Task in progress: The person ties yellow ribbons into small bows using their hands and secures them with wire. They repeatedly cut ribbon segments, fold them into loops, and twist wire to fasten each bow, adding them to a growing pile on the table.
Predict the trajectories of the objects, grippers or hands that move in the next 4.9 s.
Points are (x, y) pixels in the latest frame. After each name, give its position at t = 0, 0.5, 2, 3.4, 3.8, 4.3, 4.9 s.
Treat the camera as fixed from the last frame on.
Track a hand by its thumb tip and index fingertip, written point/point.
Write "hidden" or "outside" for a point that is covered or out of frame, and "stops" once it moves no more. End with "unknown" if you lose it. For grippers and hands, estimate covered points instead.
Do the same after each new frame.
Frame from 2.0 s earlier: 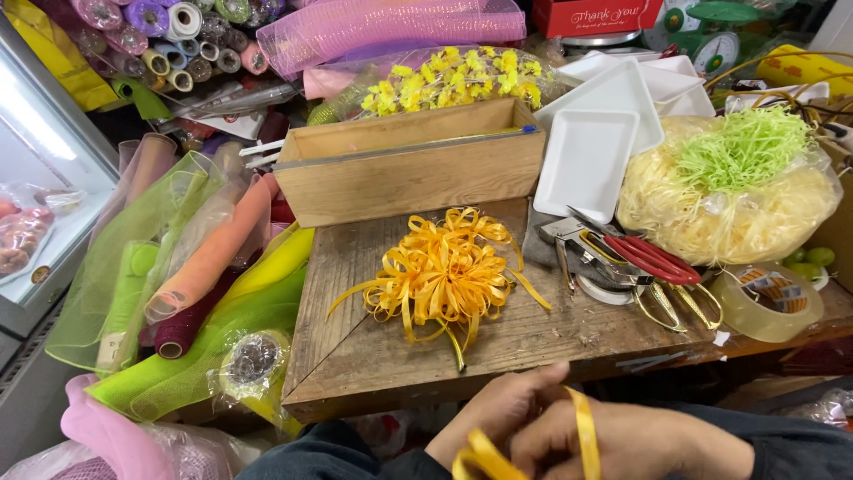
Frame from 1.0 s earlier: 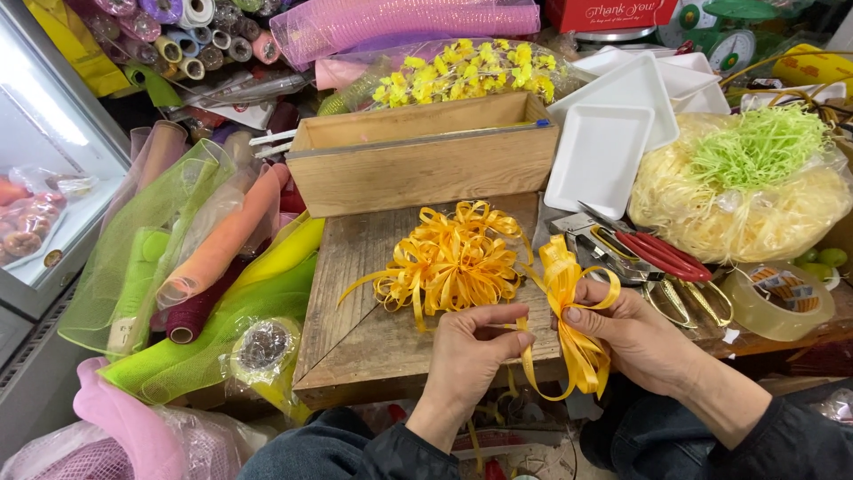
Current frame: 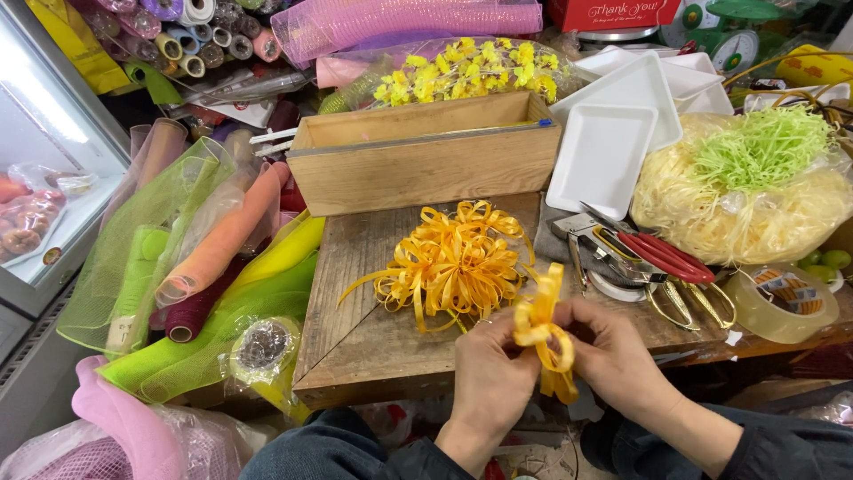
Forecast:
yellow ribbon bow: (546, 333) (552, 325) (556, 311) (533, 316) (465, 305) (446, 300) (474, 300)
red-handled scissors: (656, 249) (656, 249) (656, 249) (656, 249) (649, 249) (633, 272) (582, 360)
left hand: (555, 342)/(557, 308) (554, 332)/(541, 331) (548, 323)/(549, 321) (528, 311)/(524, 310) (465, 295)/(458, 299) (445, 287)/(438, 290) (470, 296)/(463, 296)
right hand: (539, 340)/(548, 332) (546, 328)/(540, 320) (557, 314)/(545, 303) (566, 323)/(550, 311) (664, 261)/(676, 262) (639, 306)/(645, 265) (581, 386)/(575, 347)

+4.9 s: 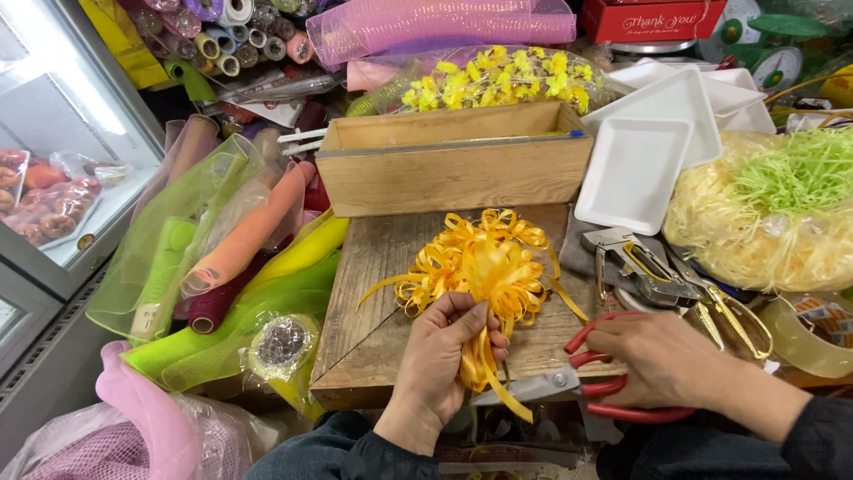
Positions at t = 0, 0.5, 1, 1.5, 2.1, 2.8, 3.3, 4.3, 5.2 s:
yellow ribbon bow: (486, 309) (482, 312) (490, 319) (509, 313) (527, 328) (528, 327) (545, 326) (546, 337) (535, 356)
red-handled scissors: (593, 377) (668, 284) (677, 276) stops
gold twist wire: hidden hidden (535, 365) (536, 372) (550, 317) (547, 329) (550, 326) (554, 321) (555, 320)
left hand: (482, 305)/(476, 304) (482, 302)/(473, 304) (494, 309)/(485, 309) (502, 314)/(503, 312) (527, 323)/(517, 321) (526, 320)/(518, 317) (543, 333)/(531, 321) (545, 327)/(552, 318) (534, 319)/(537, 313)
right hand: (590, 404)/(587, 364) (675, 282)/(695, 255) (555, 372)/(542, 382) (560, 364)/(572, 380) (567, 318)/(567, 331) (560, 347)/(551, 333) (545, 346)/(526, 349) (566, 324)/(555, 317) (567, 339)/(552, 336)

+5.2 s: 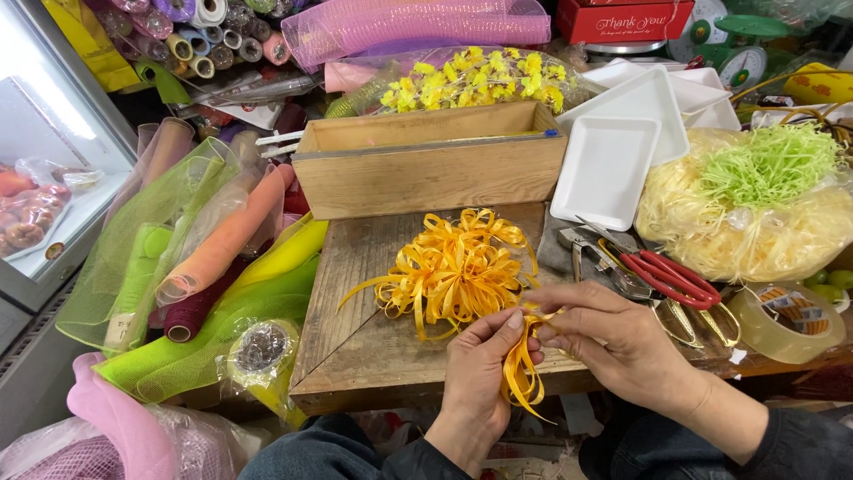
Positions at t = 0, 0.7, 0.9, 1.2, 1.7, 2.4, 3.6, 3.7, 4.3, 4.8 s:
yellow ribbon bow: (521, 353) (547, 362) (555, 361) (557, 368) (566, 366) (528, 297) (529, 323) (531, 323) (537, 329) (543, 332)
gold twist wire: (540, 317) (558, 300) (565, 305) (566, 307) (572, 301) (563, 318) (541, 322) (541, 321) (563, 331) (552, 325)
left hand: (519, 316)/(522, 311) (547, 336)/(542, 316) (555, 337)/(552, 326) (560, 342)/(558, 333) (570, 344)/(567, 325) (546, 329)/(555, 316) (536, 326)/(538, 311) (536, 326)/(538, 313) (545, 331)/(545, 313) (551, 333)/(551, 316)
right hand: (551, 336)/(537, 333) (562, 327)/(556, 319) (568, 331)/(560, 324) (574, 336)/(565, 338) (568, 313)/(576, 328) (567, 304)/(566, 303) (546, 334)/(542, 311) (548, 333)/(541, 310) (564, 323)/(555, 317) (558, 327)/(563, 336)

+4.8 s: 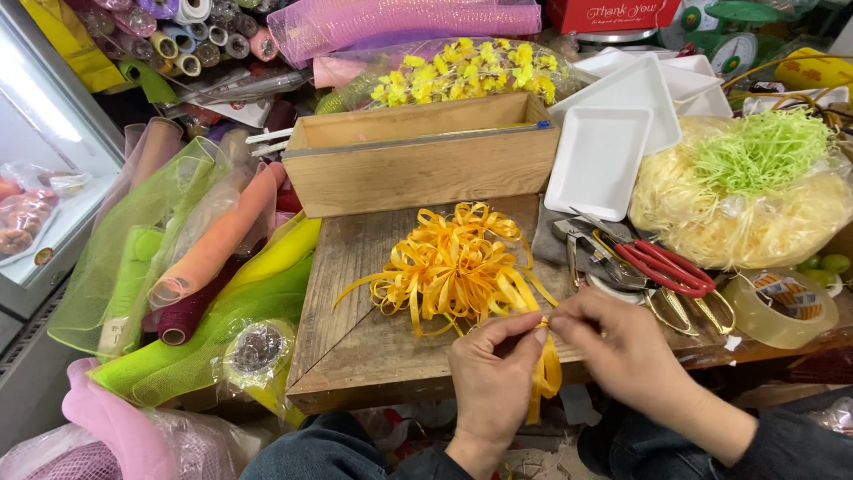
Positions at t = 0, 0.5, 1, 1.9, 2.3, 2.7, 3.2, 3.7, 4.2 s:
yellow ribbon bow: (538, 331) (537, 334) (540, 330) (529, 336) (522, 346) (521, 332) (543, 321) (545, 344) (542, 327)
gold twist wire: (548, 323) (563, 333) (572, 348) (556, 374) (555, 334) hidden hidden hidden hidden
left hand: (547, 332)/(546, 314) (542, 328)/(539, 311) (547, 338)/(540, 308) (529, 346)/(520, 332) (511, 330)/(509, 320) (525, 328)/(509, 313) (533, 342)/(540, 330) (556, 346)/(536, 312) (526, 338)/(515, 345)
right hand: (554, 324)/(559, 333) (557, 340)/(550, 315) (559, 332)/(554, 313) (578, 294)/(575, 293) (583, 296)/(593, 307) (534, 344)/(533, 329) (544, 329)/(538, 315) (550, 332)/(549, 330) (541, 333)/(552, 344)

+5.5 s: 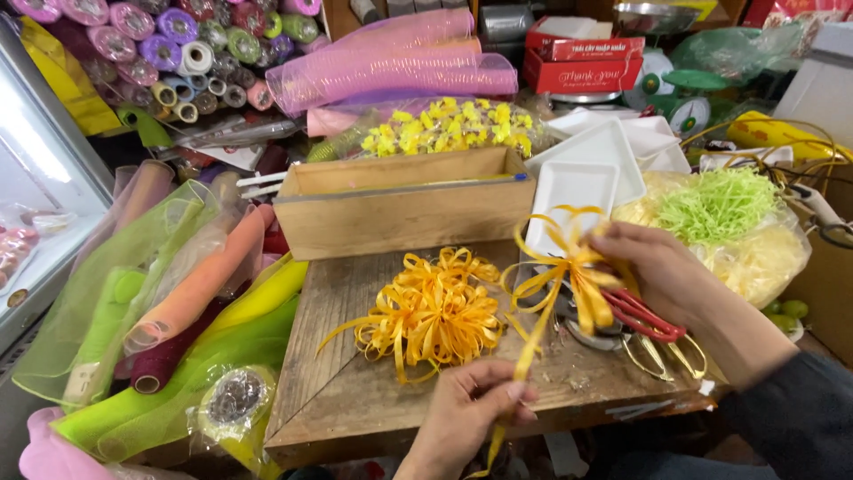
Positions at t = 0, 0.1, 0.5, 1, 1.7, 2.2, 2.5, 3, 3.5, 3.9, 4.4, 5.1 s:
yellow ribbon bow: (566, 264) (553, 255) (521, 309) (516, 309) (512, 300) stops
red-handled scissors: (630, 311) (630, 311) (624, 301) (622, 300) (562, 415) (549, 399) (550, 403) (614, 274) (630, 286) stops
yellow ribbon strip: hidden hidden hidden hidden hidden hidden (495, 388) (493, 392) (493, 389) (492, 391) (475, 381) (566, 363)
left hand: (524, 389)/(530, 378) (509, 364)/(510, 354) (483, 363)/(478, 361) (495, 371)/(498, 361) (501, 359)/(489, 357) (509, 367)/(493, 360) (503, 369)/(489, 358) (502, 356)/(495, 350) (500, 353)/(494, 354) (500, 355)/(492, 353) (454, 304)/(448, 303) (581, 376)/(577, 368)
right hand: (596, 245)/(587, 250) (575, 230)/(568, 227) (629, 295)/(634, 293) (626, 311)/(632, 296) (586, 426)/(561, 424) (566, 401)/(538, 422) (565, 408)/(549, 426) (616, 287)/(641, 266) (566, 334)/(564, 331) (562, 338)/(572, 341) unknown

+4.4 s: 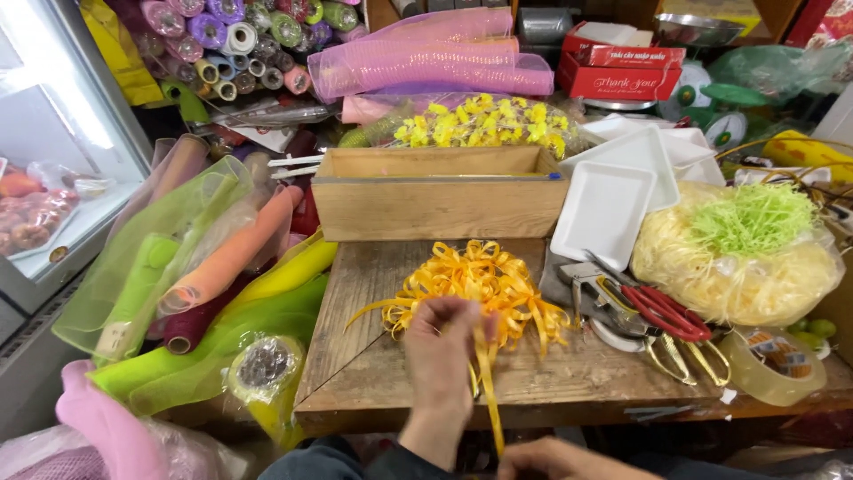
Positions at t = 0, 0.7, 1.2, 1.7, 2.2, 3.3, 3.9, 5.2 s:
yellow ribbon strip: (489, 387) (585, 378) (538, 371) (555, 360) (565, 376) (568, 384) (530, 356) (546, 349)
left hand: (473, 306)/(467, 305) (602, 393)/(596, 384) (548, 357)/(549, 358) (554, 365)/(559, 366) (559, 376)/(558, 362) (561, 385)/(544, 361) (533, 356)/(533, 359) (540, 359)/(542, 348)

